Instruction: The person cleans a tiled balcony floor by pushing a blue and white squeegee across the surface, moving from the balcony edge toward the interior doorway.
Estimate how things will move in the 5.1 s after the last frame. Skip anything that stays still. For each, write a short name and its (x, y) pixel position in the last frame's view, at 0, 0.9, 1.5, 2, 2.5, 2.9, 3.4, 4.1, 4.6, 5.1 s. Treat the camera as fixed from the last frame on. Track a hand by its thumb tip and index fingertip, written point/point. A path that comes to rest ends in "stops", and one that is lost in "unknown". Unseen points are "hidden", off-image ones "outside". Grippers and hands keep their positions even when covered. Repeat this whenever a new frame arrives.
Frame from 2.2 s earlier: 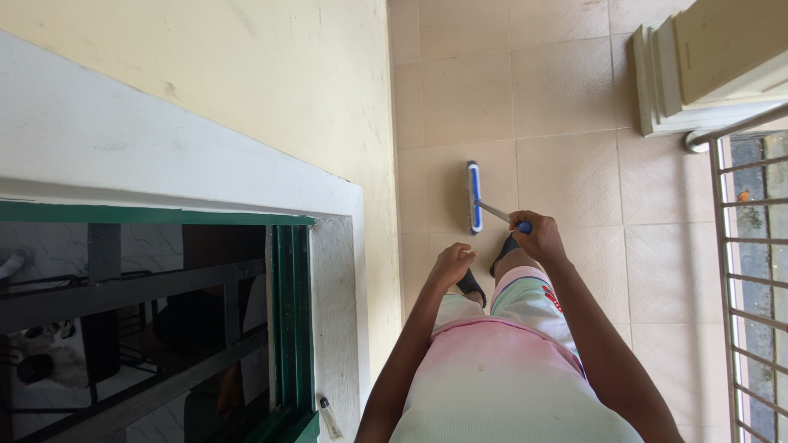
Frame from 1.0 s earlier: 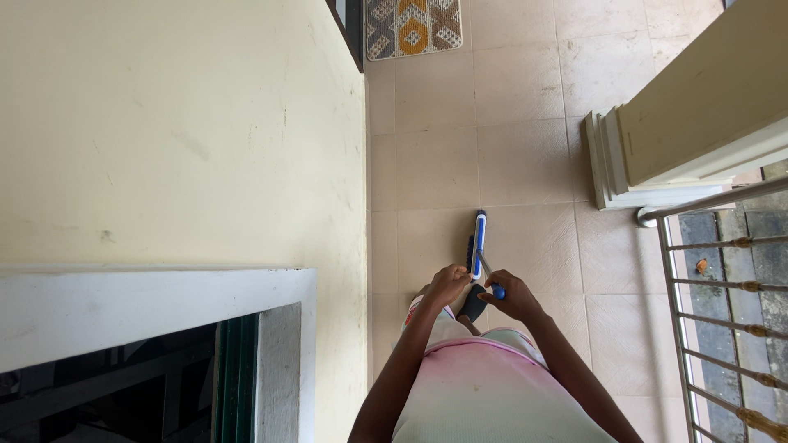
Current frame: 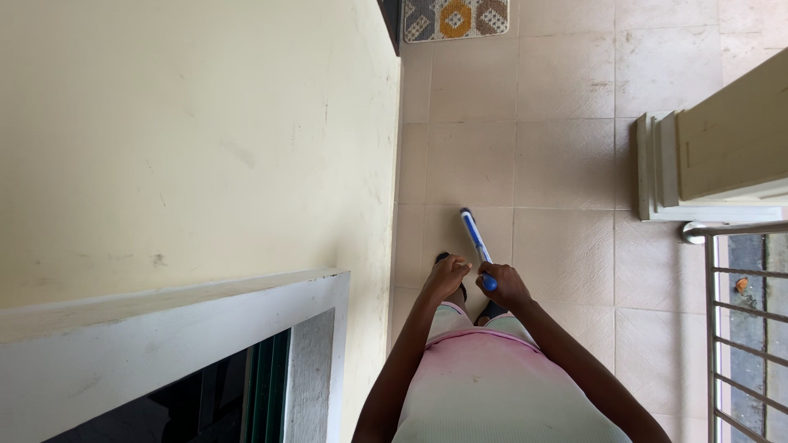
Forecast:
blue and white long-handled broom: (477, 242) (521, 210) (457, 194) (486, 180) (405, 167) (475, 145) (475, 128) (546, 106) (484, 60) (520, 45)
left hand: (470, 266)/(461, 261) (470, 243)/(462, 240) (455, 224)/(448, 223) (426, 219)/(421, 218) (427, 205)/(421, 206) (455, 183)/(449, 184) (475, 168)/(467, 171) (505, 140)/(495, 142) (496, 92)/(487, 96) (488, 81)/(479, 87)
right hand: (480, 279)/(482, 274) (521, 230)/(524, 231) (469, 218)/(471, 216) (486, 196)/(489, 192) (422, 186)/(423, 182) (493, 163)/(495, 160) (497, 143)/(497, 140) (565, 118)/(567, 117) (506, 79)/(509, 76) (544, 59)/(545, 58)

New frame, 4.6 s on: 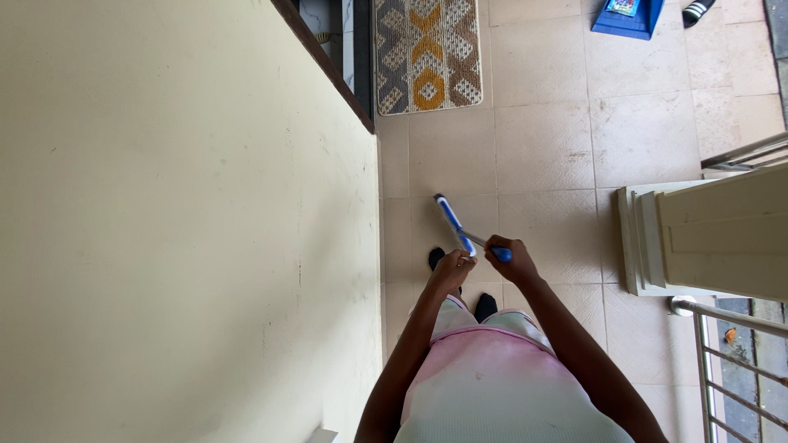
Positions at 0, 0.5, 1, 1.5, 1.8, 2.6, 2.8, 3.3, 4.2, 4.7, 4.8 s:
blue and white long-handled broom: (461, 230) (496, 205) (445, 189) (463, 165) (488, 148) (492, 111) (509, 108) (493, 107) (352, 81) (406, 61) (401, 53)
left hand: (476, 259)/(467, 253) (466, 244)/(457, 240) (452, 221)/(445, 218) (440, 206)/(433, 205) (439, 200)/(433, 199) (473, 144)/(464, 148) (486, 142)/(476, 144) (463, 123)/(453, 127) (375, 102)/(371, 109) (382, 96)/(379, 102) (384, 91)/(382, 97)
right hand: (485, 254)/(488, 249) (522, 225)/(524, 222) (467, 211)/(469, 208) (486, 184)/(488, 180) (495, 166)/(498, 163) (515, 127)/(517, 123) (538, 121)/(540, 120) (491, 134)/(503, 129) (383, 93)/(383, 90) (424, 73)/(427, 72) (414, 70)/(417, 68)

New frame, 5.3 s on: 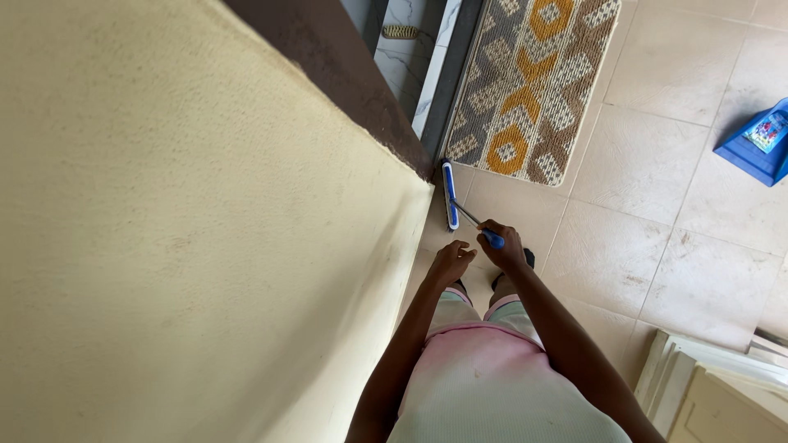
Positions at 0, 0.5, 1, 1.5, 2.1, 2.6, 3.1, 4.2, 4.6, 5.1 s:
blue and white long-handled broom: (453, 203) (565, 220) (576, 221) (659, 247) (703, 199) (710, 169) (752, 161) outside outside outside
left hand: (476, 251)/(466, 244) (534, 244)/(522, 235) (581, 249)/(566, 238) (641, 270)/(623, 257) (658, 237)/(638, 224) (668, 212)/(648, 201) (681, 178)/(661, 169) (744, 125)/(716, 124) outside/(757, 123) outside
right hand: (480, 235)/(481, 227) (592, 255)/(595, 248) (595, 264)/(598, 255) (692, 289)/(694, 285) (705, 240)/(711, 234) (730, 211)/(735, 209) (759, 191)/(764, 190) outside outside outside

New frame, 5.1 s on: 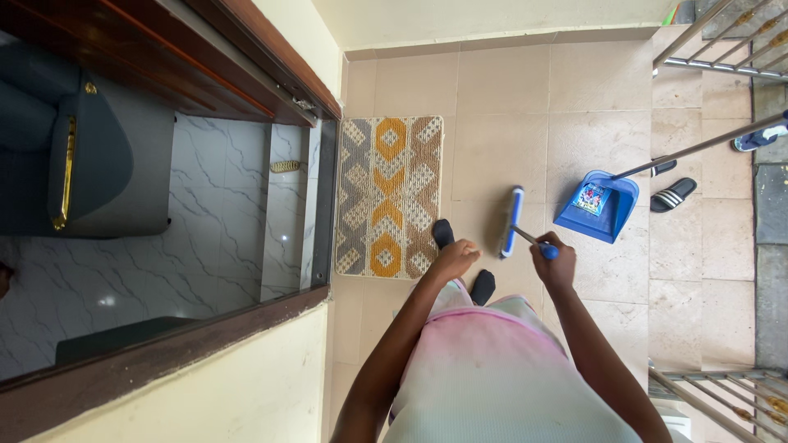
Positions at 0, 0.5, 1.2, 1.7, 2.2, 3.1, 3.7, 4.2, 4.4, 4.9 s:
blue and white long-handled broom: (513, 228) (458, 184) (457, 150) (473, 144) (443, 88) (486, 70) (464, 44) (421, 16) (441, 23) (461, 19)
left hand: (478, 256)/(472, 246) (467, 229)/(459, 223) (472, 191)/(465, 189) (453, 173)/(446, 172) (455, 156)/(449, 157) (491, 111)/(482, 118) (462, 59)/(456, 70) (448, 59)/(440, 68) (449, 58)/(442, 69) (423, 42)/(418, 53)
right hand: (532, 244)/(537, 243) (483, 203)/(487, 198) (485, 166)/(488, 164) (492, 157)/(497, 155) (461, 115)/(467, 114) (512, 78)/(515, 78) (469, 44)/(474, 44) (452, 27)/(451, 28) (462, 30)/(463, 31) (452, 18)/(454, 21)

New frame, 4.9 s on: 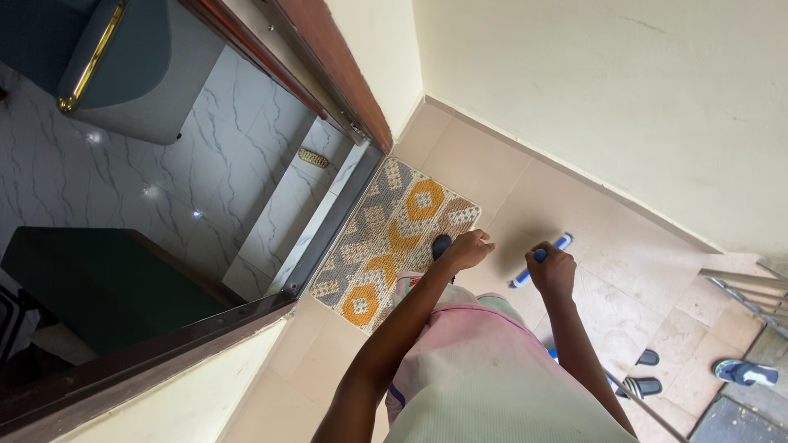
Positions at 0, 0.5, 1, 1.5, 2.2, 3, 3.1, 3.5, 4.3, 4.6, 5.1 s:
blue and white long-handled broom: (540, 258) (443, 169) (439, 149) (417, 115) (375, 56) (417, 58) (433, 66) (431, 55) (476, 89) (481, 80) (521, 102)
left hand: (494, 246)/(484, 239) (466, 217)/(462, 216) (467, 177)/(459, 179) (452, 137)/(442, 142) (405, 105)/(400, 108) (409, 99)/(407, 102) (413, 95)/(411, 98) (412, 98)/(410, 102) (432, 108)/(430, 109) (446, 110)/(444, 113) (475, 133)/(468, 133)
right hand: (533, 253)/(534, 253) (481, 192)/(481, 189) (472, 145)/(475, 146) (454, 107)/(457, 109) (423, 86)/(425, 88) (436, 89)/(437, 89) (446, 94)/(448, 95) (436, 87)/(438, 88) (485, 124)/(487, 124) (483, 120)/(484, 119) (522, 143)/(524, 139)

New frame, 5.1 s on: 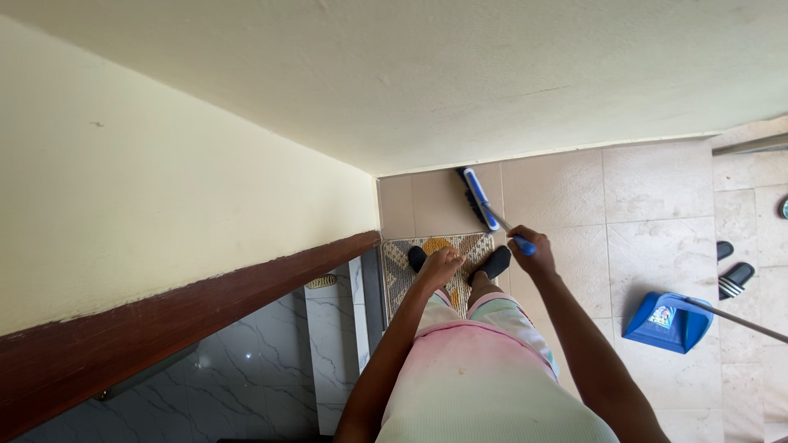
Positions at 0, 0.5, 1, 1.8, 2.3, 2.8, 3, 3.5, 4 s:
blue and white long-handled broom: (484, 204) (528, 209) (542, 206) (576, 212) (622, 179) (646, 121) (641, 142) (672, 139) (698, 220)
left hand: (464, 257)/(455, 252) (481, 253)/(471, 245) (518, 251)/(503, 243) (563, 244)/(550, 234) (578, 204)/(566, 197) (586, 157)/(575, 150) (590, 156)/(580, 151) (607, 166)/(597, 163) (635, 196)/(624, 189)
right hand: (511, 241)/(510, 235) (536, 249)/(535, 244) (555, 240)/(555, 235) (589, 252)/(592, 248) (627, 215)/(632, 212) (638, 185)/(640, 185) (624, 191)/(624, 191) (653, 197)/(654, 197) (678, 254)/(679, 255)

